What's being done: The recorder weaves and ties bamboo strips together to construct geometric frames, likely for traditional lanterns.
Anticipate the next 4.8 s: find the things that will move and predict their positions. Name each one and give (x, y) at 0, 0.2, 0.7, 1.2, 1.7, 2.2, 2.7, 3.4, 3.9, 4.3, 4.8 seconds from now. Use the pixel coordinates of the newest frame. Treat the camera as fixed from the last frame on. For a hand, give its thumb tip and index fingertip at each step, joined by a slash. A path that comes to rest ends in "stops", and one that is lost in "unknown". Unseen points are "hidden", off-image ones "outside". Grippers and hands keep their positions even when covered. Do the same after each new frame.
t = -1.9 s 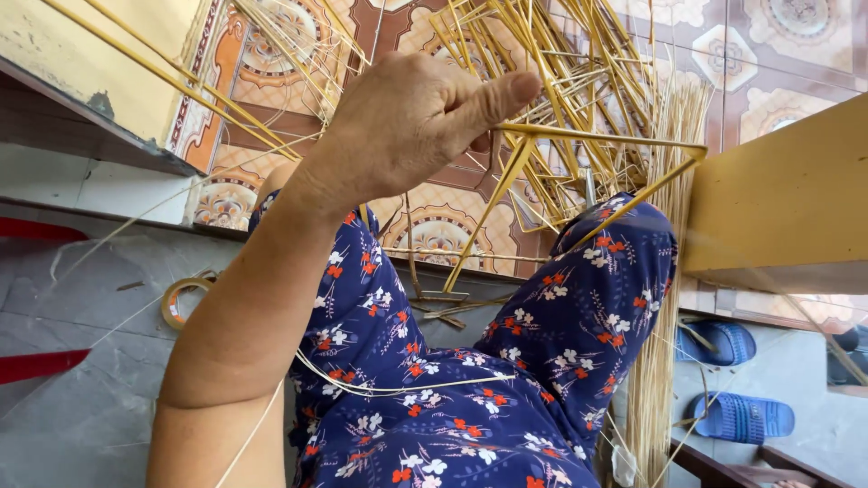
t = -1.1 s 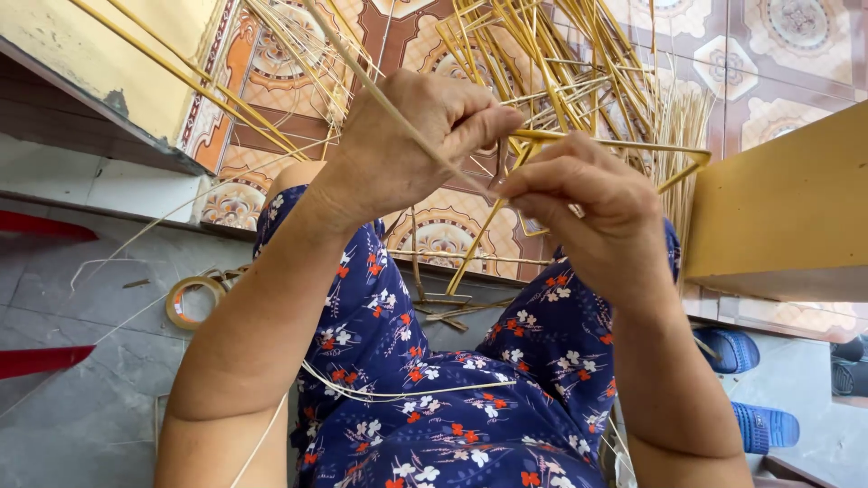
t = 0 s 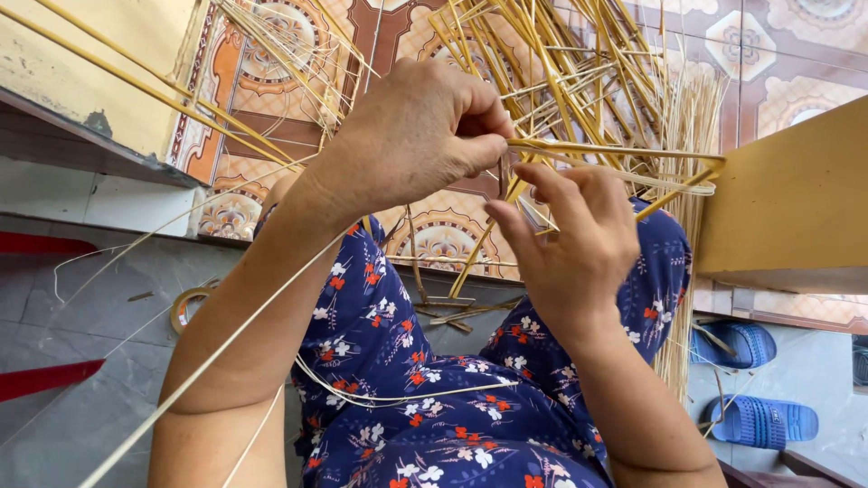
yellow rectangular frame: (526, 145) (526, 144) (525, 139) (543, 140) (518, 144) (531, 149) (535, 145) (539, 145) (537, 141) (542, 140) (544, 140)
bunch of thin pale bamboo strips: (542, 156) (542, 152) (504, 96) (552, 135) (536, 139) (547, 145) (549, 142) (550, 139) (548, 136) (550, 135) (559, 137)
left hand: (497, 145)/(496, 140) (494, 143)/(496, 137) (507, 157)/(499, 115) (510, 146)/(497, 143) (512, 129)/(498, 131) (522, 134)/(502, 141) (526, 127)/(509, 131) (522, 131)/(517, 139) (517, 123)/(508, 129) (525, 124)/(515, 130) (527, 121)/(527, 116)
right hand: (497, 198)/(523, 176) (507, 184)/(525, 182) (520, 90)/(549, 98) (498, 169)/(519, 173) (571, 267)/(554, 283) (425, 309)/(415, 292) (417, 308)/(411, 287) (620, 357)/(617, 356) (639, 363)/(634, 359) (628, 358)/(618, 357) outside/(864, 435)

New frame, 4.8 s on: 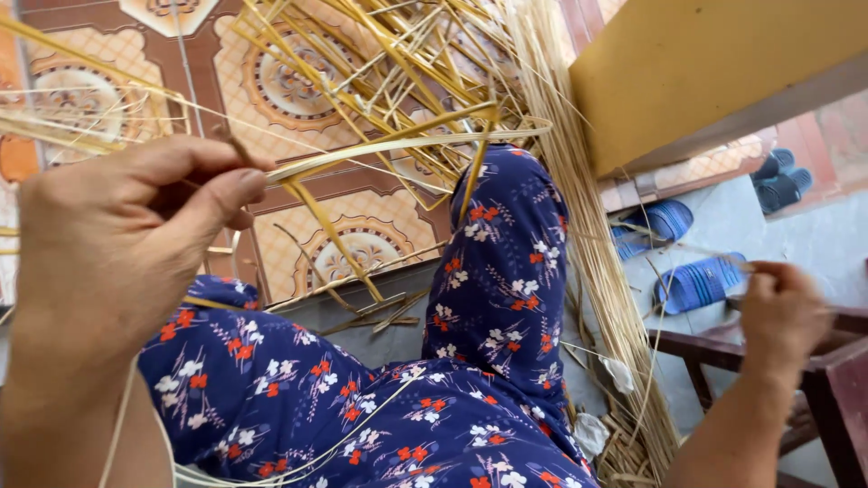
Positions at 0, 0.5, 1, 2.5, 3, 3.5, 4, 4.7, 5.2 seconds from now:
yellow rectangular frame: (290, 178) (301, 178) (288, 186) (272, 211) (285, 204) (296, 202) (298, 185) (295, 187) (290, 208)
bunch of thin pale bamboo strips: (305, 167) (322, 163) (312, 176) (283, 200) (289, 200) (312, 194) (313, 174) (313, 178) (326, 192)
flat tan binding strip: (692, 248) (637, 268) (522, 311) (319, 188) (317, 195) (279, 139) (257, 130) (310, 224) (440, 69)
left hand: (254, 169)/(257, 162) (252, 174)/(267, 163) (260, 192)/(275, 178) (255, 200)/(253, 191) (256, 179)/(267, 195) (263, 191)/(273, 197) (262, 169)/(261, 167) (275, 216)/(284, 210) (294, 214)/(270, 188)
right hand: (767, 283)/(755, 270) (827, 249)/(807, 244) (553, 214)/(504, 175) (278, 228)/(269, 224) (294, 213)/(289, 163) (282, 86)/(272, 66) (322, 281)/(315, 286) (314, 253)/(312, 233) (523, 13)/(503, 23)

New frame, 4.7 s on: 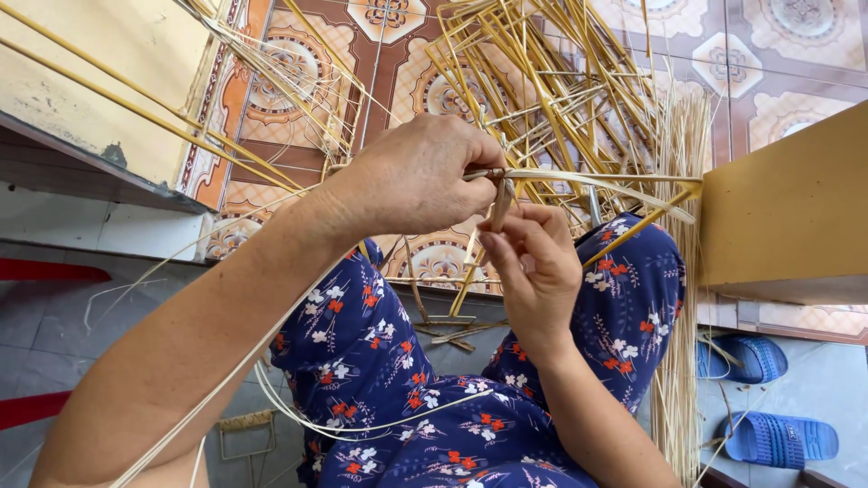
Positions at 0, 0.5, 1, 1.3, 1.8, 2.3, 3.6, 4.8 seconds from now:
yellow rectangular frame: (510, 175) (525, 189) (528, 173) (524, 183) (528, 182) (531, 177) (519, 182) (528, 182)
bunch of thin pale bamboo strips: (529, 174) (563, 188) (547, 170) (548, 179) (557, 179) (564, 176) (563, 178) (577, 180)
flat tan binding strip: (500, 210) (673, 126) (558, 202) (493, 246) (598, 235) (619, 83) (608, 67) (609, 99)
left hand: (487, 192)/(486, 191) (520, 195)/(525, 168) (515, 175)/(510, 165) (521, 190)/(496, 186) (507, 186)/(531, 169) (541, 155)/(521, 174) (551, 156)/(529, 178) (555, 165)/(541, 185)
right hand: (491, 235)/(499, 218) (792, 106)/(757, 108) (682, 59)/(678, 55) (510, 245)/(515, 220) (649, 246)/(608, 253) (645, 246)/(616, 228) (840, 141)/(789, 158) (563, 207)/(592, 155)

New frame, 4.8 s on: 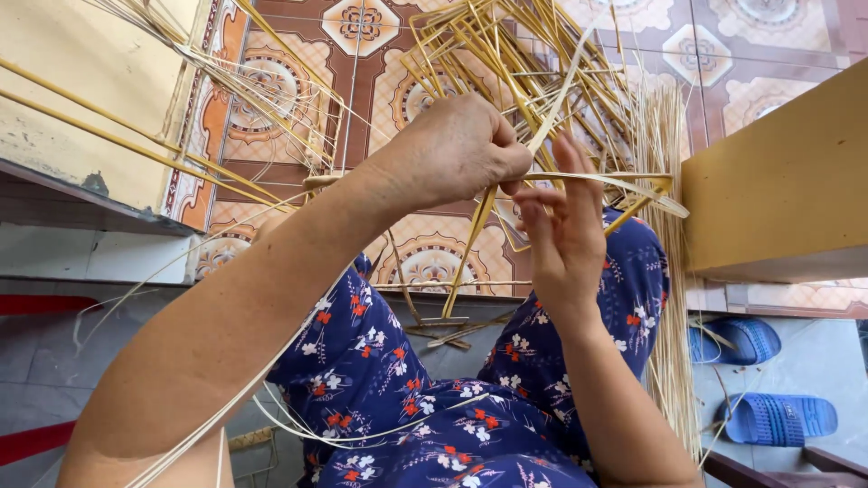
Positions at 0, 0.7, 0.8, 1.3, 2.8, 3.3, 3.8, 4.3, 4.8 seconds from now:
yellow rectangular frame: (492, 180) (481, 183) (482, 183) (480, 177) (484, 178) (478, 171) (477, 178) (476, 171) (470, 178)
bunch of thin pale bamboo strips: (540, 175) (417, 194) (414, 195) (570, 173) (461, 304) (468, 304) (490, 279) (471, 297) (444, 299)
flat tan binding strip: (562, 95) (515, 203) (516, 203) hidden (557, 226) (655, 103) (548, 212) (645, 73) (530, 202)
left hand: (517, 162)/(507, 183) (273, 334)/(301, 309) (235, 364)/(261, 344) (550, 174)/(544, 169) (507, 201)/(505, 181) (526, 179)/(520, 166) (502, 190)/(529, 159) (513, 188)/(529, 167) (441, 206)/(481, 163)
right hand: (528, 202)/(551, 150) (524, 210)/(512, 216) (523, 212)/(510, 219) (522, 213)/(514, 224) (595, 227)/(568, 239) (856, 128)/(781, 101) (575, 219)/(554, 221) (805, 132)/(748, 135) (539, 210)/(525, 209)

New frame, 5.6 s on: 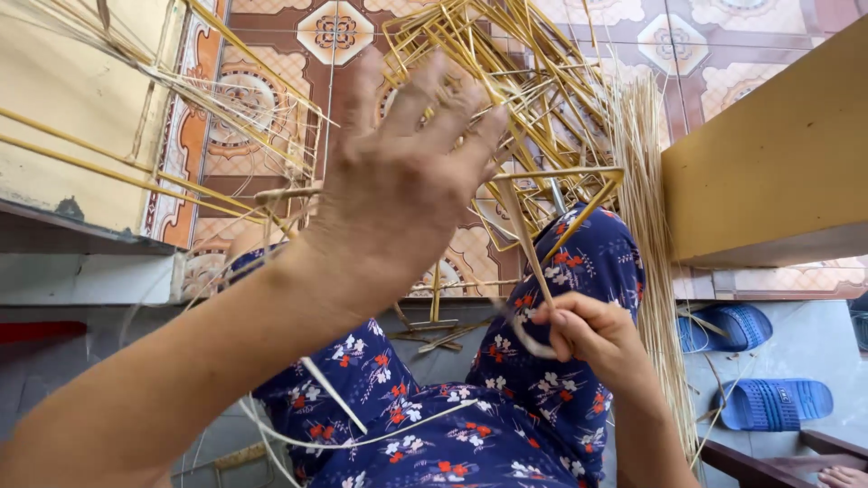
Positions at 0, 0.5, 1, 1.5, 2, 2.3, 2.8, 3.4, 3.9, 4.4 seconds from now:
yellow rectangular frame: (445, 182) (441, 197) (449, 177) (459, 176) (455, 171) (457, 170) (456, 167) (450, 172) (452, 171) (442, 169)
bunch of thin pale bamboo strips: (319, 377) (365, 226) (332, 229) (293, 230) (309, 208) (309, 204) (310, 204) (293, 229) (297, 224) (278, 235)
flat tan binding strip: (540, 278) (552, 295) (546, 285) (587, 260) (570, 267) (569, 265) (570, 266) (555, 273) stops
long thin pale bamboo strip: hidden hidden hidden hidden hidden hidden hidden hidden (752, 40) (694, 116)
left hand: (465, 145)/(493, 103) (217, 361)/(221, 319) (118, 275)/(147, 244) (526, 163)/(509, 179) (522, 159)/(508, 173) (526, 160)/(511, 170) (526, 159)/(509, 173) (517, 165)/(508, 172) (517, 162)/(536, 139) (535, 147)/(542, 140)
right hand: (557, 314)/(538, 320) (579, 325)/(560, 329) (567, 332)/(549, 334) (707, 281)/(697, 273) (673, 262)/(679, 263) (679, 265)/(684, 269) (669, 255)/(693, 256) (666, 240)/(665, 240) (748, 83)/(744, 88) unknown

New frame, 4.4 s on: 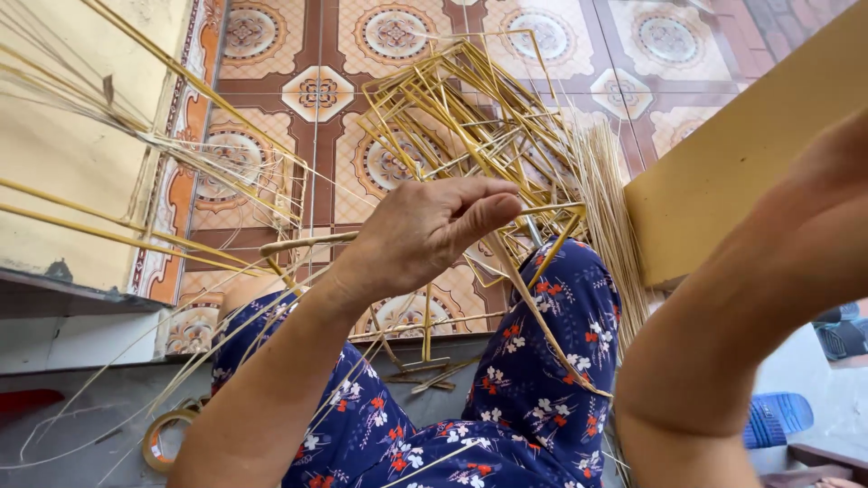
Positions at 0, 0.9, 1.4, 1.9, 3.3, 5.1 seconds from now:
flat tan binding strip: (538, 319) (540, 318) (528, 317) (507, 279) (524, 322) (524, 326)
long thin pale bamboo strip: (644, 160) (526, 359) (568, 143) (462, 190) (456, 176) hidden
left hand: (509, 205)/(514, 194) (486, 167)/(500, 217) (494, 191)/(505, 173) (485, 166)/(494, 203) (480, 179)/(475, 228) (478, 215)/(493, 211)

